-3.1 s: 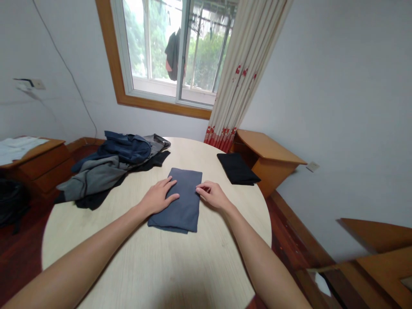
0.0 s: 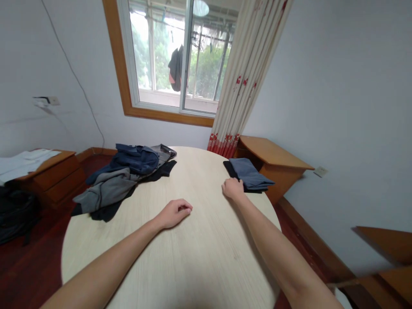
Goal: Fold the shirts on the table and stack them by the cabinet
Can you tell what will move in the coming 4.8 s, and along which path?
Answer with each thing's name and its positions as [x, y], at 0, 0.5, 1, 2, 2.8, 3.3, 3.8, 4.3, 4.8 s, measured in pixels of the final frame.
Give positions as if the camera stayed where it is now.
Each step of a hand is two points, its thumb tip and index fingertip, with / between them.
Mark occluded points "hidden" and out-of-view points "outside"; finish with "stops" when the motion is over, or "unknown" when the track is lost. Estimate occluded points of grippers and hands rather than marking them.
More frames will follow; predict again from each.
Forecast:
navy collared short-sleeve shirt: [133, 160] [133, 160] [133, 160] [159, 192] [197, 209] [197, 206] [184, 187] [184, 204] [184, 199]
left hand: [191, 210]/[192, 211] [182, 198]/[186, 200] [141, 177]/[142, 171] [193, 210]/[200, 211] [190, 220]/[194, 199] [180, 199]/[182, 200] [135, 169]/[134, 169] [180, 210]/[180, 193] [173, 196]/[177, 196]
right hand: [223, 184]/[227, 183] [210, 192]/[211, 187] [211, 193]/[212, 188] [194, 203]/[189, 192] [200, 194]/[199, 180] [209, 194]/[207, 183] [231, 179]/[236, 175] [209, 190]/[210, 184] [204, 212]/[197, 184]

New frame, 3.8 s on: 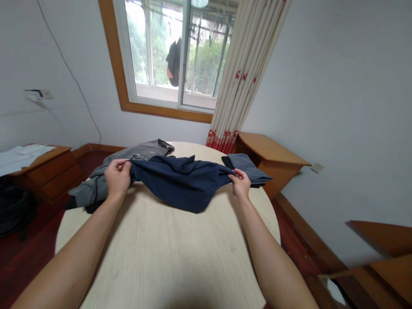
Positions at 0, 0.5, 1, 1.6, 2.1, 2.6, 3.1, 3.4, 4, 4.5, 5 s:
navy collared short-sleeve shirt: [181, 181] [181, 198] [182, 193] [175, 185] [185, 185] [183, 213] [180, 241] [184, 236] [183, 230] [181, 232] [187, 229]
left hand: [130, 162]/[130, 162] [177, 203]/[177, 187] [170, 190]/[174, 190] [159, 166]/[161, 171] [175, 178]/[177, 179] [144, 194]/[144, 198] [178, 206]/[175, 189] [167, 182]/[167, 183] [158, 175]/[159, 170] [182, 213]/[182, 201] [174, 194]/[171, 185]
right hand: [228, 173]/[234, 170] [206, 183]/[207, 178] [201, 205]/[194, 177] [202, 188]/[205, 170] unknown

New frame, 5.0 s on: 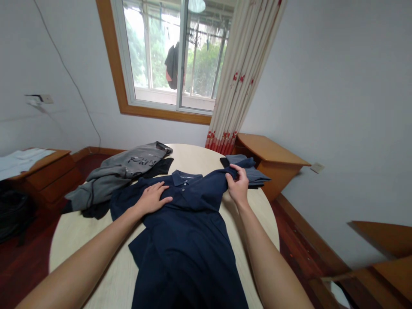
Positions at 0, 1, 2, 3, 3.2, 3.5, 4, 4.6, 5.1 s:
navy collared short-sleeve shirt: [184, 232] [182, 234] [183, 234] [184, 238] [184, 239] [184, 239] [183, 234] [184, 231] [185, 191]
left hand: [172, 196]/[169, 187] [166, 182]/[162, 187] [166, 196]/[159, 182] [161, 187]/[163, 182] [163, 189]/[164, 184] [161, 189]/[160, 184] [150, 174]/[151, 174] [153, 172]/[151, 171] [184, 147]/[182, 138]
right hand: [228, 173]/[230, 165] [213, 183]/[210, 178] [207, 192]/[204, 192] [215, 193]/[218, 185] [215, 198]/[216, 190] [217, 194]/[216, 192] [228, 174]/[227, 172] [258, 168]/[255, 163] [215, 143]/[220, 131]

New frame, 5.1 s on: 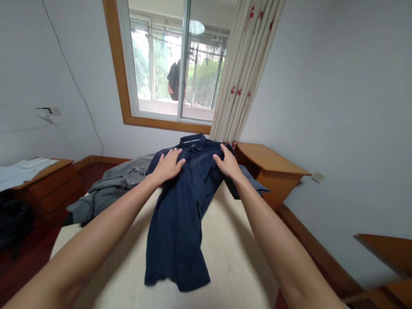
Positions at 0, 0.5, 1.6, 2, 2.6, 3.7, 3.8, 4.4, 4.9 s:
navy collared short-sleeve shirt: [183, 202] [183, 203] [182, 200] [183, 201] [185, 200] [186, 191] [186, 194] [187, 194] [190, 196]
left hand: [183, 159]/[182, 149] [168, 214]/[169, 203] [172, 221]/[172, 207] [174, 219]/[178, 209] [165, 205]/[168, 200] [135, 186]/[139, 173] [139, 193]/[146, 177] [141, 196]/[150, 188] [155, 202]/[156, 202]
right hand: [214, 155]/[218, 143] [214, 203]/[214, 204] [192, 202]/[192, 197] [191, 206]/[193, 199] [212, 190]/[212, 183] [233, 184]/[233, 181] [228, 185]/[228, 182] [225, 202]/[217, 185] [216, 224]/[218, 224]

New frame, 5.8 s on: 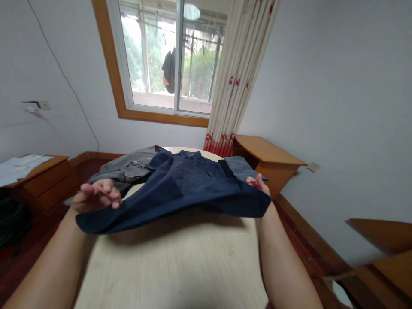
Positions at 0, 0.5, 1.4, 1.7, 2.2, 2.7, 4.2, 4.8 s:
navy collared short-sleeve shirt: [183, 191] [183, 218] [183, 217] [188, 230] [187, 233] [187, 233] [190, 211] [187, 215]
left hand: [86, 187]/[104, 196] [155, 198]/[153, 192] [143, 220]/[144, 205] [154, 258]/[144, 229] [188, 222]/[185, 207] [164, 214]/[160, 201] [132, 155]/[130, 157] [184, 171]/[185, 168]
right hand: [256, 175]/[246, 185] [217, 194]/[220, 193] [227, 214]/[230, 208] [244, 224]/[245, 218] [190, 213]/[192, 201] [217, 209]/[221, 199] [247, 166]/[247, 163] [197, 175]/[200, 170]

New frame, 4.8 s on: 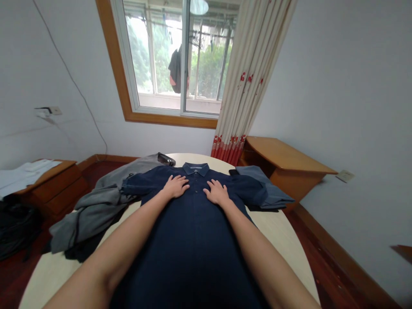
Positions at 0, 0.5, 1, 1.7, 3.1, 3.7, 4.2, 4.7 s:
navy collared short-sleeve shirt: [194, 227] [194, 227] [194, 227] [194, 227] [194, 227] [194, 234] [192, 273] [192, 272]
left hand: [189, 185]/[190, 179] [189, 179]/[182, 171] [194, 195]/[192, 186] [189, 240]/[188, 222] outside outside outside [172, 226]/[170, 210]
right hand: [204, 189]/[207, 182] [202, 180]/[206, 174] [195, 192]/[197, 185] [202, 221]/[207, 208] [220, 299]/[219, 263] [281, 297]/[270, 278] outside [212, 223]/[214, 209]

